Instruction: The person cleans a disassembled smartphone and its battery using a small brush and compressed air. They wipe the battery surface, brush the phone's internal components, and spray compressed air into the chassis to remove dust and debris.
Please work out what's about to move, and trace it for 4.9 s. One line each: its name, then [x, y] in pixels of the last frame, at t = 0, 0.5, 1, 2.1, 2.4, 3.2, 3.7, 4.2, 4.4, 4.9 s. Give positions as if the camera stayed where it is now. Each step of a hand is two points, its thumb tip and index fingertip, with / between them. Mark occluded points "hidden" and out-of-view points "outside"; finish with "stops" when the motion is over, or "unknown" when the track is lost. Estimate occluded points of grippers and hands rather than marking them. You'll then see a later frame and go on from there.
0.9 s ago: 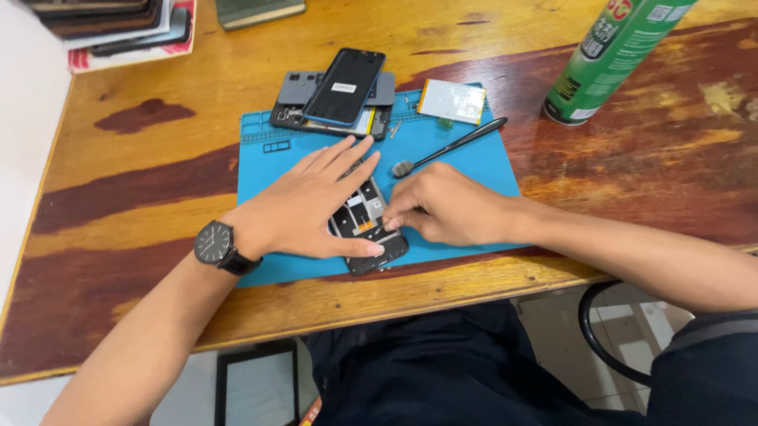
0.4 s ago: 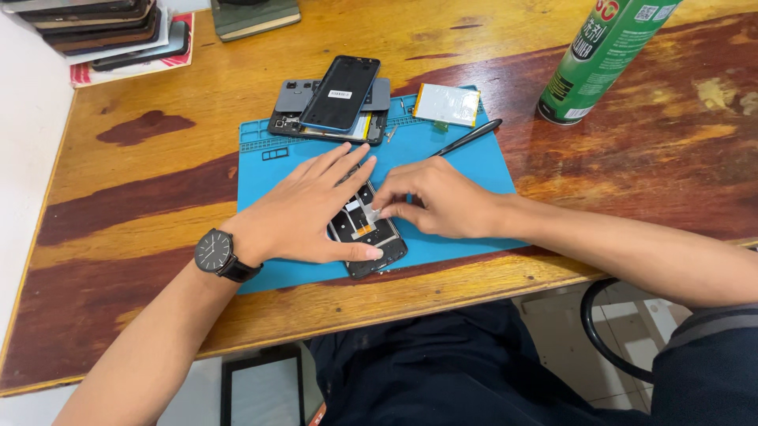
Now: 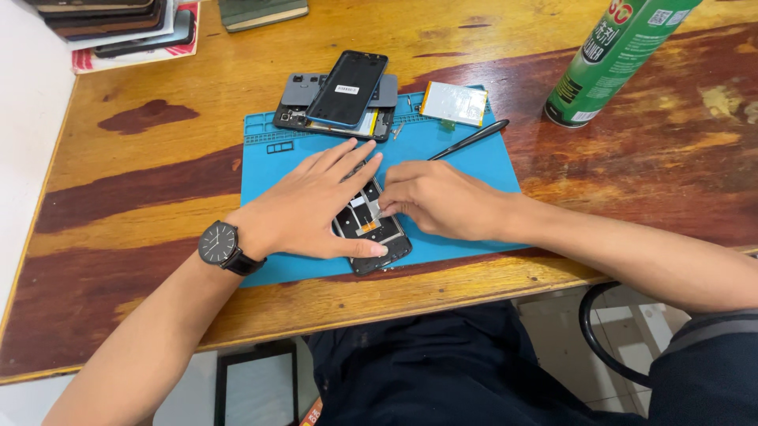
thin clear adhesive strip: hidden [378, 211] [381, 215] [395, 181] [393, 182] stops
left hand: [379, 257]/[374, 157] [378, 258]/[373, 159] [379, 257]/[374, 157] [391, 279]/[391, 232] [390, 282]/[390, 233] [389, 286]/[389, 235] stops
right hand: [398, 214]/[384, 208] [394, 210]/[384, 208] [395, 217]/[390, 212] [402, 184]/[403, 189] [400, 184]/[403, 189] [397, 188]/[400, 192] [399, 188]/[400, 191] [396, 188]/[397, 192] stops

